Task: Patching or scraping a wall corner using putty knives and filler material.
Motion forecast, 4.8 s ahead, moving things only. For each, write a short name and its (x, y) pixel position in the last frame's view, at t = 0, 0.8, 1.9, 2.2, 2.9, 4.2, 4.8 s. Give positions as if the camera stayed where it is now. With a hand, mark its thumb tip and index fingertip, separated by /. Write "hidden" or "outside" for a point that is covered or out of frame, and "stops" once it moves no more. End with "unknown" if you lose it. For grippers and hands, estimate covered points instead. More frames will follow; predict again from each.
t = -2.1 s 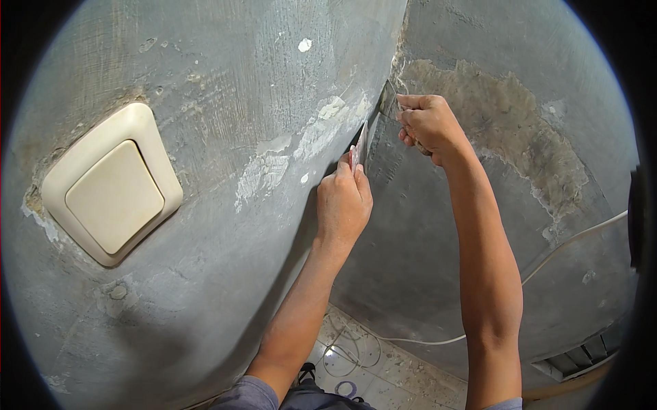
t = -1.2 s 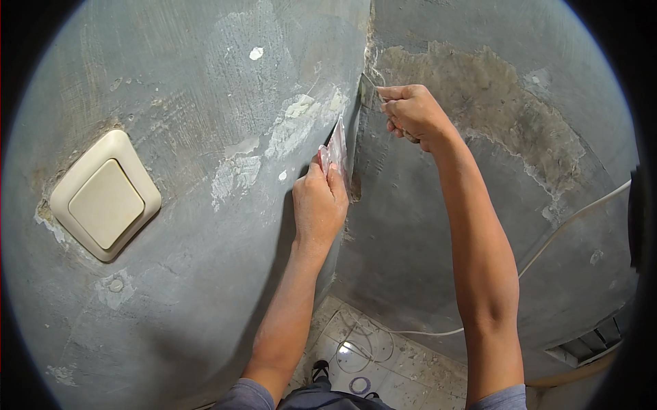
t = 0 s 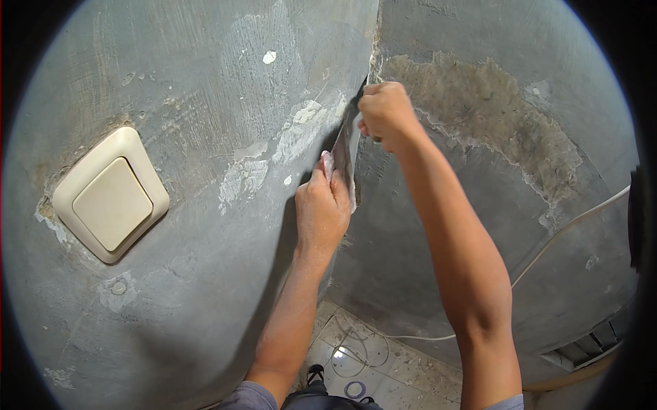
wide red plastic scraper: (340, 164) (333, 190) (328, 192) (330, 192) (329, 185) (332, 194) (333, 194)
metal putty knife with wooden handle: (368, 102) (389, 107) (396, 111) (388, 106) (388, 104) (401, 107) (400, 107)
left hand: (336, 174)/(331, 182) (328, 198)/(322, 209) (323, 200)/(317, 211) (323, 200)/(317, 211) (326, 200)/(320, 194) (327, 201)/(321, 213) (327, 200)/(320, 213)
right hand: (363, 104)/(362, 106) (394, 113)/(390, 99) (401, 113)/(395, 99) (393, 109)/(386, 95) (391, 104)/(386, 92) (404, 108)/(396, 94) (405, 110)/(398, 96)

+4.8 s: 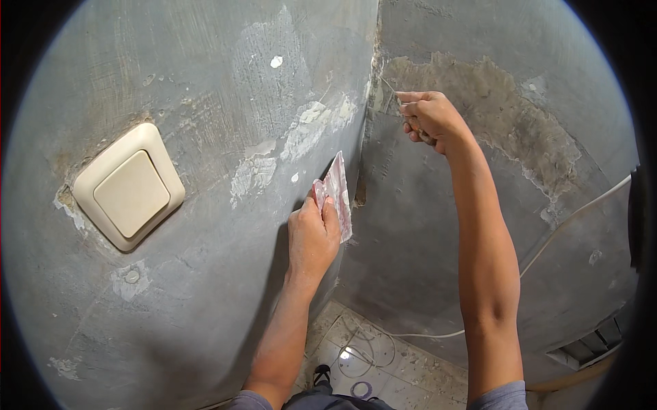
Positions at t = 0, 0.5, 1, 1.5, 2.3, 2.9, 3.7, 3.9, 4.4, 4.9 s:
wide red plastic scraper: (336, 193) (334, 201) (326, 216) (325, 212) (321, 213) (325, 214) (348, 234) (361, 253) (387, 325) (363, 325)
metal putty knife with wooden handle: (398, 107) (392, 114) (383, 106) (386, 102) (394, 108) (387, 107) (407, 295) (408, 315) (422, 340) (430, 343)
left hand: (330, 199)/(323, 212) (327, 203)/(321, 213) (317, 219)/(312, 229) (317, 217)/(312, 223) (315, 221)/(312, 229) (318, 220)/(313, 229) (328, 229)/(334, 227) (340, 250)/(346, 248) (375, 333)/(375, 327) (353, 325)/(354, 323)
right hand: (403, 110)/(397, 96) (398, 119)/(393, 105) (391, 114)/(383, 100) (392, 105)/(384, 94) (394, 112)/(388, 103) (394, 112)/(387, 98) (420, 300)/(411, 278) (416, 320)/(410, 302) (434, 347)/(422, 326) (440, 348)/(432, 327)

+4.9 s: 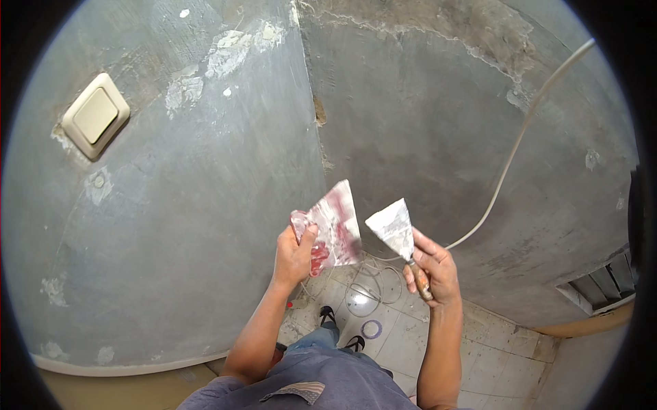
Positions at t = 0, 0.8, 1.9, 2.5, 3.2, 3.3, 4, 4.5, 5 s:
wide red plastic scraper: (328, 228) (327, 199) (336, 206) (303, 213) (303, 206) (303, 205) (312, 200) (311, 202) (307, 209)
metal putty knife with wooden handle: (403, 247) (369, 213) (369, 192) (342, 47) (325, 28) (321, 28) (292, 28) (336, 25) (315, 26)
left hand: (316, 227)/(320, 227) (317, 192)/(324, 199) (328, 194)/(331, 200) (281, 205)/(292, 213) (281, 195)/(291, 203) (282, 193)/(291, 202) (290, 188)/(298, 199) (286, 190)/(298, 199) (283, 198)/(293, 204)
right hand: (415, 252)/(406, 230) (376, 218)/(372, 203) (384, 194)/(370, 180) (351, 50)/(340, 39) (330, 28)/(328, 21) (327, 28)/(328, 21) (297, 23)/(292, 28) (339, 23)/(338, 19) (319, 27)/(320, 21)

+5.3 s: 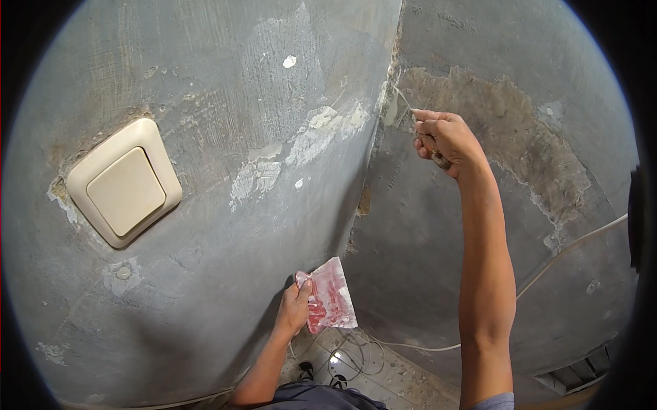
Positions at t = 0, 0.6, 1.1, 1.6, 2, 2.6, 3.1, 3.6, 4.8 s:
wide red plastic scraper: (326, 296) (327, 297) (332, 300) (331, 299) (330, 298) (331, 299) (329, 300) (321, 301) (314, 308)
metal putty knife with wooden handle: (414, 125) (428, 123) (408, 108) (405, 110) (416, 114) (405, 103) (422, 114) (412, 126) (405, 126)
left hand: (306, 281)/(314, 291) (305, 283)/(313, 289) (311, 286)/(317, 294) (312, 285)/(318, 293) (309, 285)/(317, 292) (307, 286)/(314, 294) (307, 285)/(315, 292) (300, 286)/(310, 291) (291, 295)/(300, 296)
right hand: (416, 124)/(409, 112) (438, 132)/(423, 113) (428, 130)/(415, 114) (416, 133)/(412, 121) (424, 145)/(428, 143) (413, 128)/(421, 129) (434, 134)/(431, 127) (420, 128)/(410, 119) (414, 129)/(402, 120)

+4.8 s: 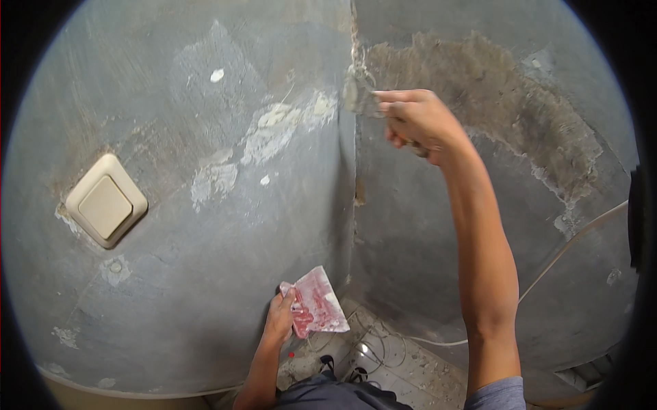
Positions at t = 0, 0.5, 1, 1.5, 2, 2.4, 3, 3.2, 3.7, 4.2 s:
wide red plastic scraper: (314, 303) (340, 297) (356, 303) (350, 288) (355, 281) (356, 295) (303, 304) (293, 306) (305, 308) (345, 286)
metal putty knife with wooden handle: (380, 109) (400, 270) (394, 300) (434, 300) (394, 326) (388, 322) (373, 259) (362, 236) (368, 240) (383, 219)
left hand: (291, 290)/(301, 291) (311, 283)/(323, 286) (332, 282)/(344, 283) (327, 270)/(337, 270) (334, 283)/(342, 278) (339, 307)/(345, 300) (295, 312)/(297, 307) (282, 310)/(283, 309) (291, 307)/(293, 307) (327, 281)/(336, 281)
right hand: (388, 110)/(378, 103) (408, 275)/(393, 269) (414, 311)/(394, 300) (439, 312)/(429, 298) (404, 326)/(391, 324) (397, 320)/(383, 318) (379, 263)/(367, 257) (367, 236)/(362, 229) (373, 240)/(367, 232) (386, 224)/(382, 211)

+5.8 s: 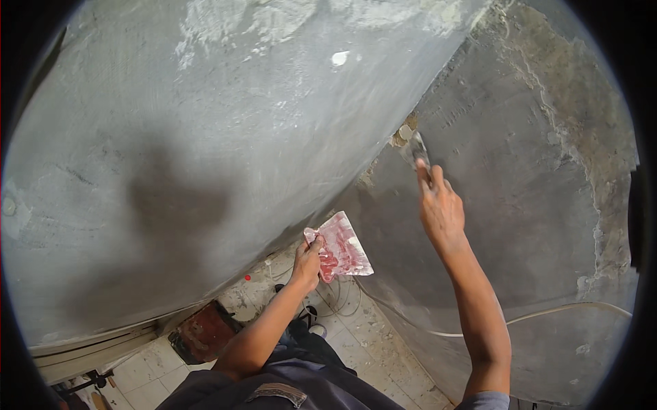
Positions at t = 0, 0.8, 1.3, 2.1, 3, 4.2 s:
wide red plastic scraper: (339, 248) (339, 254) (341, 282) (304, 302) (326, 316) (332, 320)
metal putty knife with wooden handle: (422, 162) (377, 294) (373, 294) (325, 349) (340, 339) (337, 333)
left hand: (319, 237)/(325, 238) (326, 244)/(331, 245) (334, 266)/(338, 271) (302, 293)/(301, 297) (327, 312)/(326, 312) (332, 319)/(330, 317)
right hand: (429, 191)/(425, 161) (377, 305)/(382, 287) (373, 304)/(374, 293) (326, 350)/(324, 350) (339, 341)/(337, 342) (336, 335)/(335, 336)

